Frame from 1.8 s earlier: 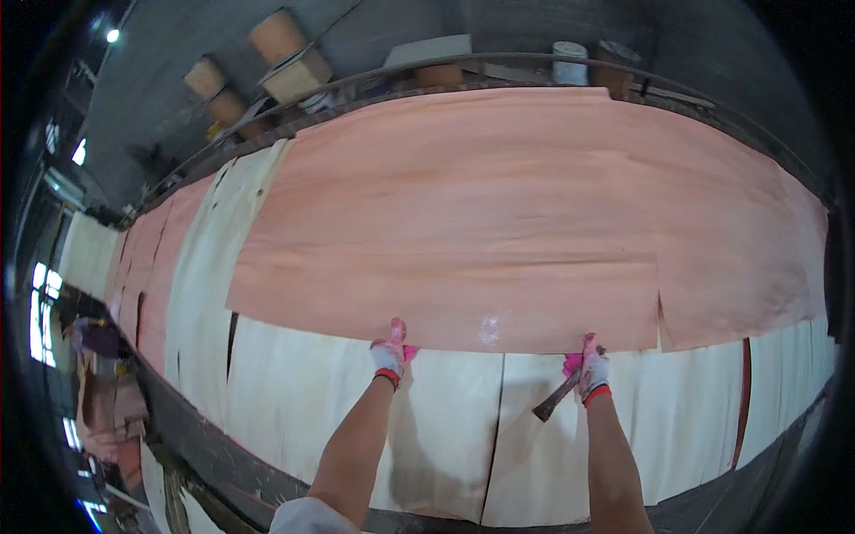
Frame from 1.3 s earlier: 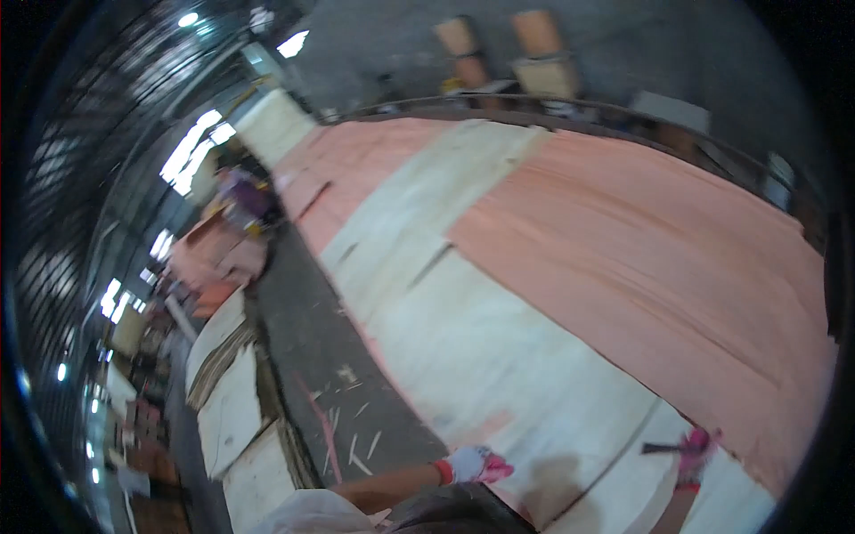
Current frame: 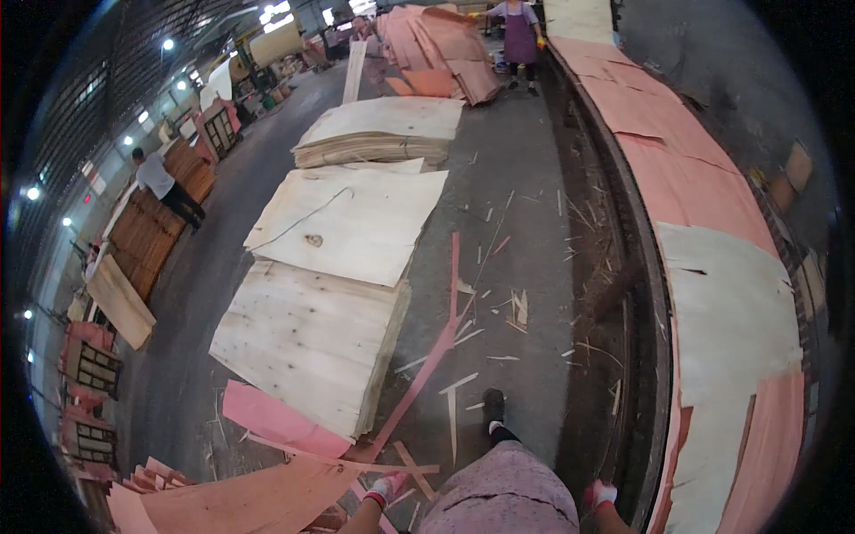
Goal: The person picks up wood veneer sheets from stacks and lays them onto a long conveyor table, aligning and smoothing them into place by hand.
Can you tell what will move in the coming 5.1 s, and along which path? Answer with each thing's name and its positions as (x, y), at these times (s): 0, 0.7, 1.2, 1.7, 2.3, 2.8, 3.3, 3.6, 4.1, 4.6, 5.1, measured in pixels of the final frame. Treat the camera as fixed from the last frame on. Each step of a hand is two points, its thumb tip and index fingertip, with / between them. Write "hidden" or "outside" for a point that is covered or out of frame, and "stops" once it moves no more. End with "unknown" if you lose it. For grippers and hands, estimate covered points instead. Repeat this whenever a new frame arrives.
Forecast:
metal scraper blade: hidden (555, 319) hidden hidden (512, 167) (554, 157) (586, 151) (602, 149) (613, 188) (620, 224) (623, 208)
pale veneer sheet with one oval knot: (350, 223) (350, 223) (350, 223) (360, 203) (422, 185) (502, 153) (631, 73) (672, 113) (687, 170) (688, 202) (688, 191)
left hand: (401, 473)/(404, 481) (399, 332)/(405, 339) (407, 298)/(412, 304) (382, 231)/(399, 236) (363, 213)/(368, 218) (441, 89)/(434, 87) (602, 83)/(607, 96) (592, 119)/(597, 132) (613, 133)/(619, 140) (625, 171)/(623, 181) (623, 166)/(617, 175)
right hand: (596, 479)/(594, 482) (553, 286)/(552, 287) (489, 269)/(493, 274) (425, 204)/(429, 211) (510, 145)/(513, 158) (571, 143)/(580, 134) (601, 150)/(605, 159) (625, 146)/(627, 157) (655, 201)/(656, 216) (630, 238)/(624, 241) (645, 221)/(643, 225)

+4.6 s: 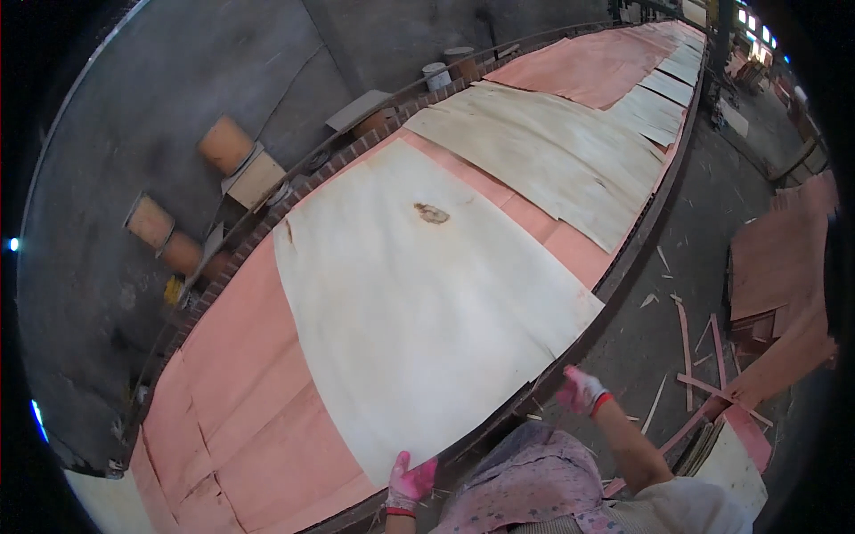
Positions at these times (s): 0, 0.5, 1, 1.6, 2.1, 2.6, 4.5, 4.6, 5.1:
metal scraper blade: (540, 398) (519, 408) (516, 387) (562, 359) (579, 396) (564, 357) outside outside (636, 525)
pale veneer sheet with one oval knot: (427, 294) (424, 291) (439, 263) (461, 243) (471, 234) (478, 225) (527, 173) stops
left hand: (400, 450)/(422, 446) (375, 460)/(401, 464) (400, 450)/(408, 450) (473, 404)/(502, 406) (485, 373)/(514, 373) (469, 395)/(496, 401) (597, 363)/(598, 380) (621, 392)/(620, 410) (611, 503)/(607, 489)
right hand: (572, 360)/(568, 370) (529, 354)/(526, 359) (524, 341)/(526, 352) (588, 310)/(583, 316) (595, 330)/(585, 338) (553, 307)/(555, 312) outside outside outside

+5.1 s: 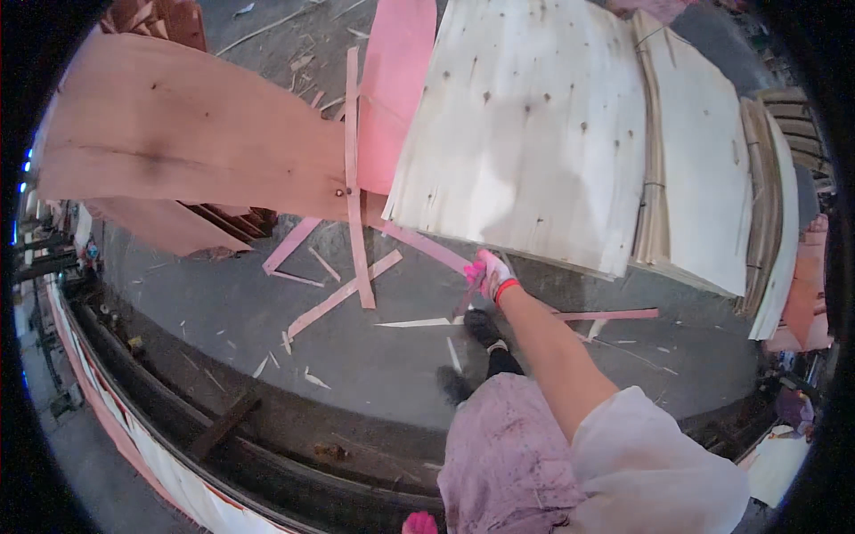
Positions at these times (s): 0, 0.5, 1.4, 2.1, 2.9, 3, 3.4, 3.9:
metal scraper blade: (465, 302) (460, 269) (562, 411) (441, 449) outside outside outside outside
pale veneer sheet with many small knots: (528, 127) (546, 118) (648, 175) (99, 431) outside outside outside outside
left hand: (430, 524)/(422, 512) (431, 502)/(429, 487) (545, 317)/(532, 283) outside outside outside outside outside
right hand: (482, 248)/(479, 254) (503, 220)/(495, 226) (614, 362)/(596, 353) (439, 395)/(405, 391) outside outside outside outside

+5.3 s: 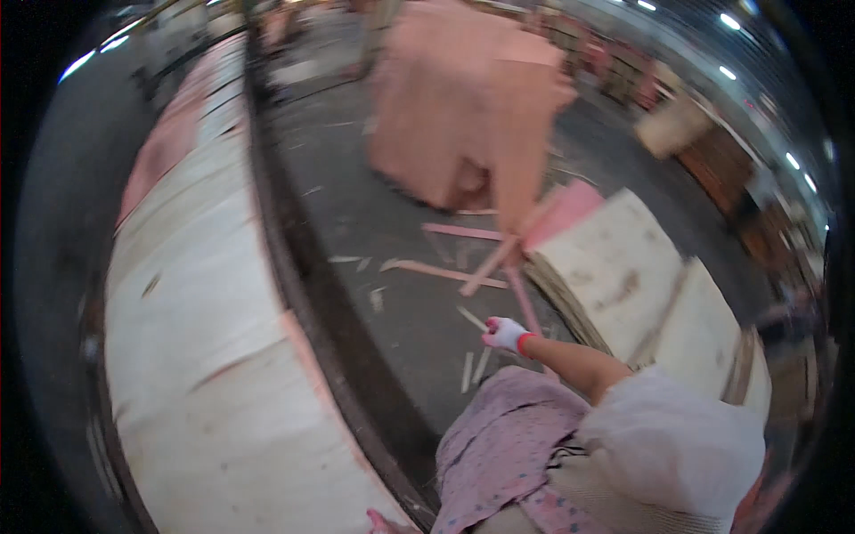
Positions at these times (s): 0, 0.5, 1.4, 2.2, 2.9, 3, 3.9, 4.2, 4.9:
metal scraper blade: (500, 355) (532, 330) (563, 305) (644, 315) (584, 303) (580, 301) (526, 271) (475, 350) hidden
pale veneer sheet with large brown patch: (612, 267) (612, 267) (619, 276) (664, 270) (636, 206) (624, 176) (273, 293) (278, 459) outside
left hand: (361, 506)/(378, 504) (419, 367)/(428, 378) (493, 312)/(481, 327) (583, 207)/(594, 227) (632, 194)/(625, 197) (604, 178)/(596, 181) (467, 476)/(452, 480) outside outside
right hand: (484, 337)/(486, 326) (582, 335)/(581, 339) (586, 310)/(579, 310) (662, 316)/(658, 315) (600, 308)/(595, 298) (594, 278)/(582, 274) (516, 235)/(488, 245) (435, 306)/(420, 321) (422, 439)/(422, 450)

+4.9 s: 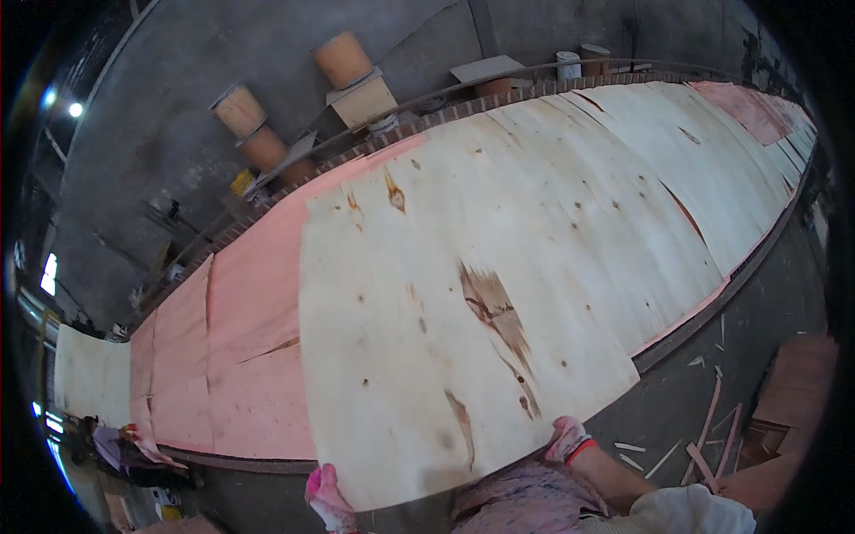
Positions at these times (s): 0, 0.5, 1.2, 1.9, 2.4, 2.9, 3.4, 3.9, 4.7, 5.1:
pale veneer sheet with large brown patch: (434, 314) (382, 303) (395, 304) (411, 307) (408, 310) (402, 305) (402, 307) (402, 311) (407, 307) (407, 303)
left hand: (324, 470)/(326, 468) (267, 418)/(276, 419) (288, 416)/(298, 415) (282, 412)/(293, 416) (276, 411)/(287, 414) (265, 408)/(274, 410) (266, 407)/(272, 407) (297, 410)/(299, 412) (344, 431)/(352, 407) (347, 432)/(349, 408)
right hand: (553, 418)/(540, 417) (458, 419)/(455, 418) (464, 405)/(460, 410) (461, 411)/(454, 407) (445, 408)/(437, 403) (449, 406)/(444, 402) (449, 409)/(446, 406) (489, 434)/(494, 430) outside (490, 489)/(499, 483)

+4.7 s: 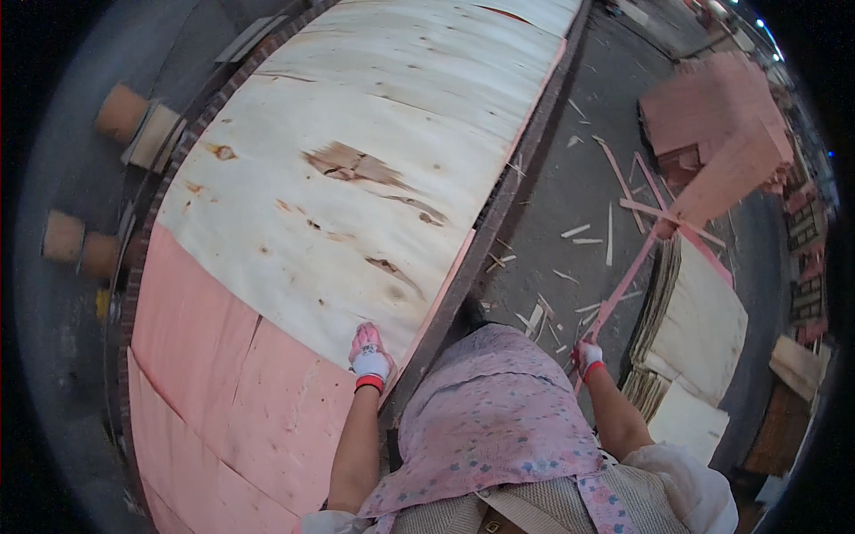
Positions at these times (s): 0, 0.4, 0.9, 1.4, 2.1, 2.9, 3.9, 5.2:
metal scraper blade: hidden hidden hidden (463, 212) (503, 287) (339, 171) hidden hidden
left hand: (384, 357)/(368, 329) (388, 354)/(368, 327) (409, 336)/(393, 318) (448, 339)/(429, 306) (448, 320)/(433, 296) (370, 326)/(355, 330) (409, 317)/(349, 326) (542, 128)/(536, 126)
right hand: (577, 343)/(575, 340) (548, 262)/(548, 254) (505, 222)/(492, 206) (461, 250)/(462, 249) (533, 282)/(532, 276) (356, 169)/(354, 169) (415, 186)/(420, 186) (656, 161)/(653, 163)

